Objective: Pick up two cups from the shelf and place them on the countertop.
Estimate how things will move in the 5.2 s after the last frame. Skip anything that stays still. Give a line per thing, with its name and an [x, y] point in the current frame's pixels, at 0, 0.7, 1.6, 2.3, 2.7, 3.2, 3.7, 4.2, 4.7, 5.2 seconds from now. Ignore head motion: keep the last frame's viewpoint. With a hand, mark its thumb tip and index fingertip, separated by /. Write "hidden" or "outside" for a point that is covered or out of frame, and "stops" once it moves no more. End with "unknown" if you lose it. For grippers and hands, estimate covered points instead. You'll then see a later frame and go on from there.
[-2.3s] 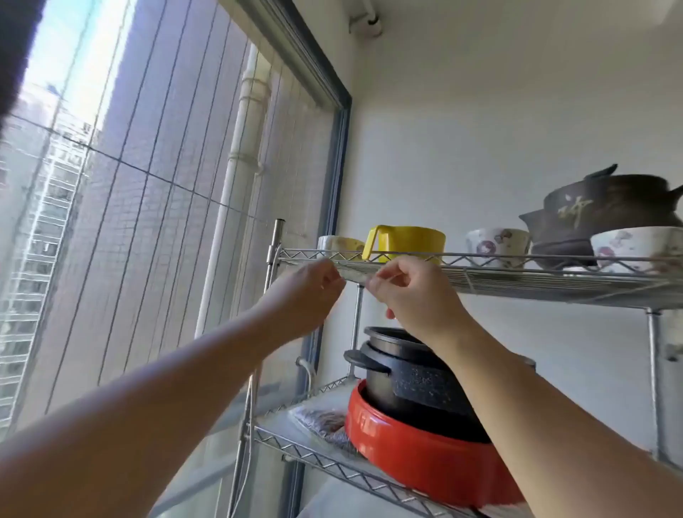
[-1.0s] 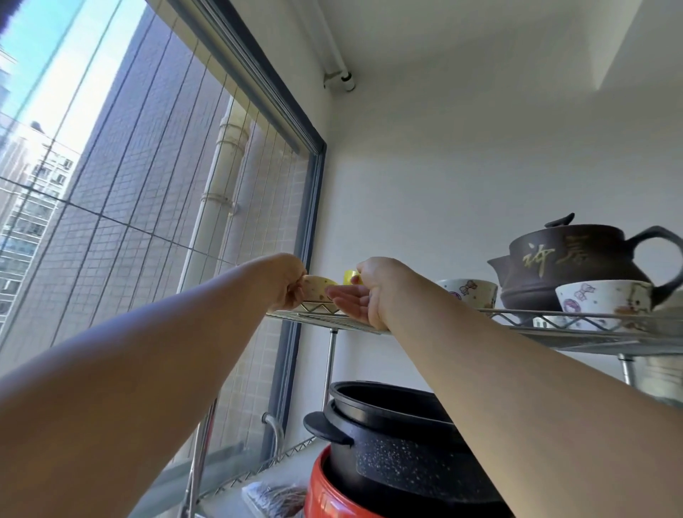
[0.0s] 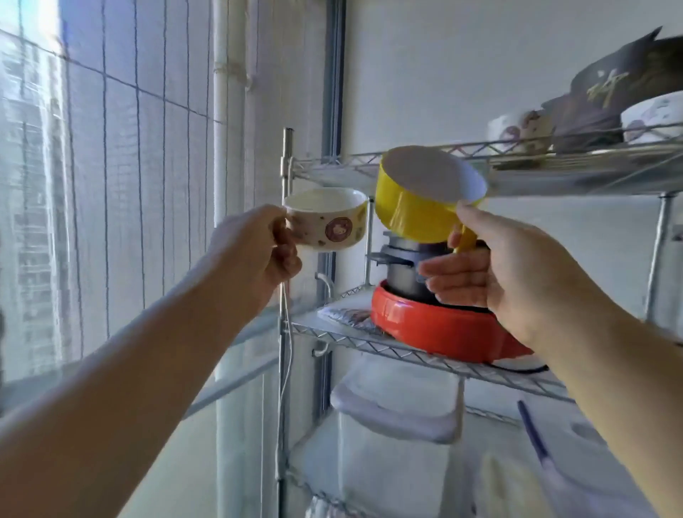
small white patterned mug: [327, 218] outside outside hidden hidden hidden hidden hidden hidden hidden
yellow cartoon cup with handle: [429, 194] outside hidden hidden hidden hidden hidden hidden hidden hidden
left hand: [286, 224]/[290, 221] outside outside unknown
right hand: [454, 202]/[449, 241] outside unknown

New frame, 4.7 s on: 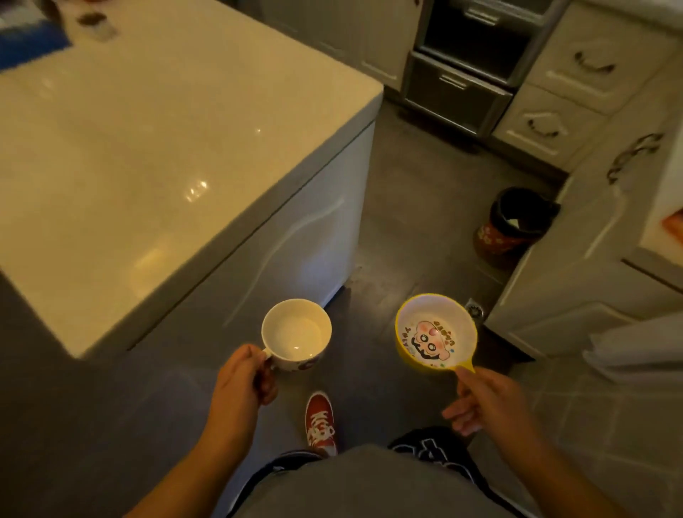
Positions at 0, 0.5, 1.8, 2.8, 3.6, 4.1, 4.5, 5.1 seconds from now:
small white patterned mug: [297, 334] [452, 207] [469, 27] outside outside outside outside outside
yellow cartoon cup with handle: [435, 333] [545, 279] [549, 49] outside outside outside outside outside
left hand: [262, 354]/[265, 375] [426, 204]/[430, 210] [456, 24]/[465, 21] outside outside outside outside outside
right hand: [455, 370]/[455, 396] [555, 310]/[546, 326] [563, 59]/[563, 67] outside outside outside outside outside

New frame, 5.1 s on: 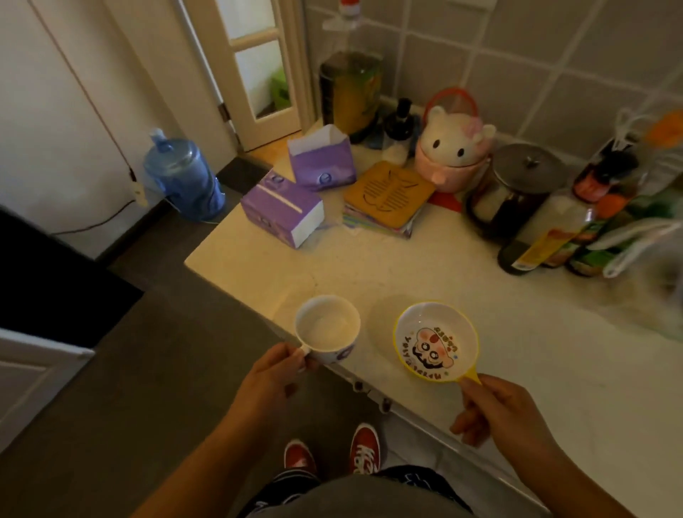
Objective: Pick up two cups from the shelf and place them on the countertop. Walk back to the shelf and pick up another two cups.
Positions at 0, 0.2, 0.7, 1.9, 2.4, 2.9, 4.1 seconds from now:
small white patterned mug: [328, 328] [343, 296] [378, 265] stops
yellow cartoon cup with handle: [435, 342] [448, 314] [460, 303] [459, 310] [458, 296] [458, 292] [458, 308]
left hand: [299, 350]/[314, 360] [322, 306]/[336, 316] [359, 273]/[366, 278] [350, 324]/[341, 274] [348, 323]/[341, 275] [348, 324]/[340, 276] outside
right hand: [460, 379]/[463, 411] [466, 350]/[465, 377] [465, 336]/[454, 359] [462, 343]/[448, 364] [457, 326]/[441, 344] [453, 322]/[437, 335] outside

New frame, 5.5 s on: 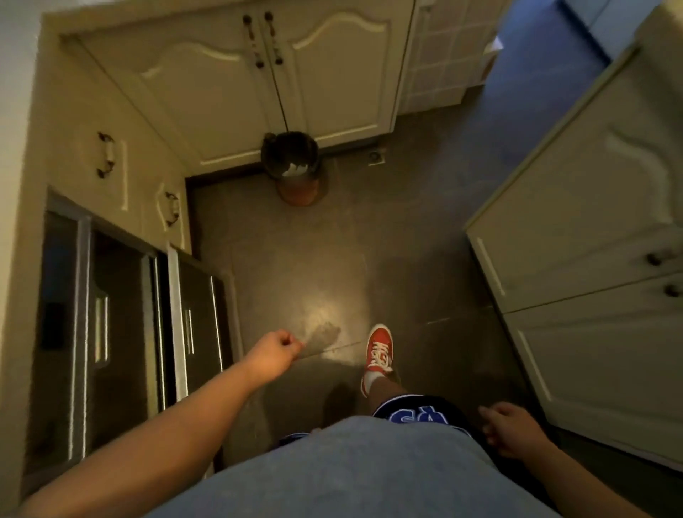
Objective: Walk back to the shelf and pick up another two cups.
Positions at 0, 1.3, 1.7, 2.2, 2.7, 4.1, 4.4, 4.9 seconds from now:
left hand: [301, 343]/[299, 355] [380, 61]/[374, 69] [402, 33]/[397, 37] [476, 4]/[470, 5] outside outside outside outside
right hand: [480, 414]/[486, 428] [479, 162]/[480, 165] [508, 78]/[506, 84] [579, 33]/[578, 37] [648, 49]/[651, 47] outside outside outside

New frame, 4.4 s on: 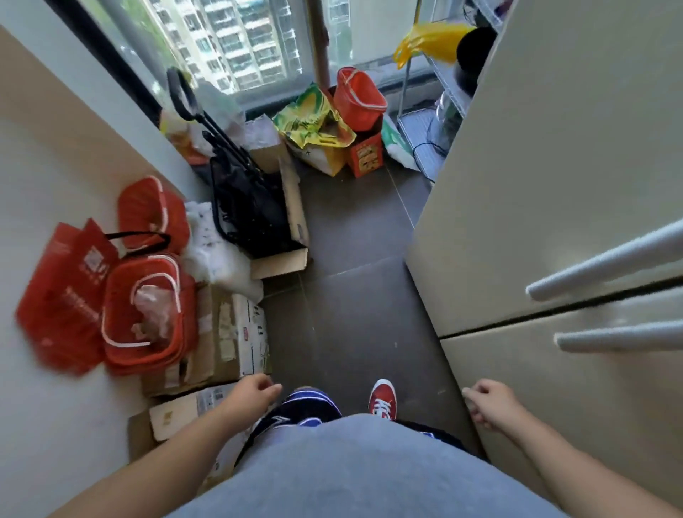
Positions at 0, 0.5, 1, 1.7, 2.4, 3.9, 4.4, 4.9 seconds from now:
left hand: [279, 388]/[276, 397] [241, 287]/[235, 295] [343, 103]/[342, 110] outside outside unknown
right hand: [465, 394]/[474, 404] [405, 242]/[408, 245] [413, 131]/[410, 125] outside outside unknown

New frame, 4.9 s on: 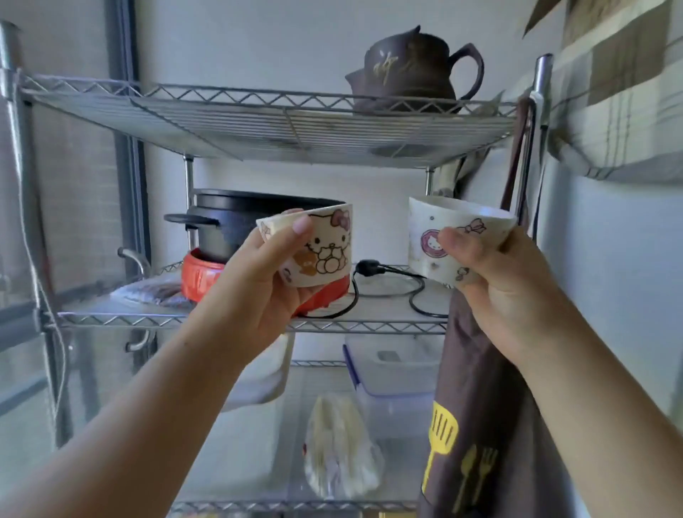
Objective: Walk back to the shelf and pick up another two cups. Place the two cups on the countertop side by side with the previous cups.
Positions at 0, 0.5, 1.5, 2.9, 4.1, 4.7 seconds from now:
white Hello Kitty cup: [309, 245] outside hidden hidden hidden hidden
white cup with pink round print: [457, 240] outside hidden hidden hidden hidden
left hand: [322, 229]/[326, 216] outside unknown
right hand: [445, 238]/[428, 207] outside unknown

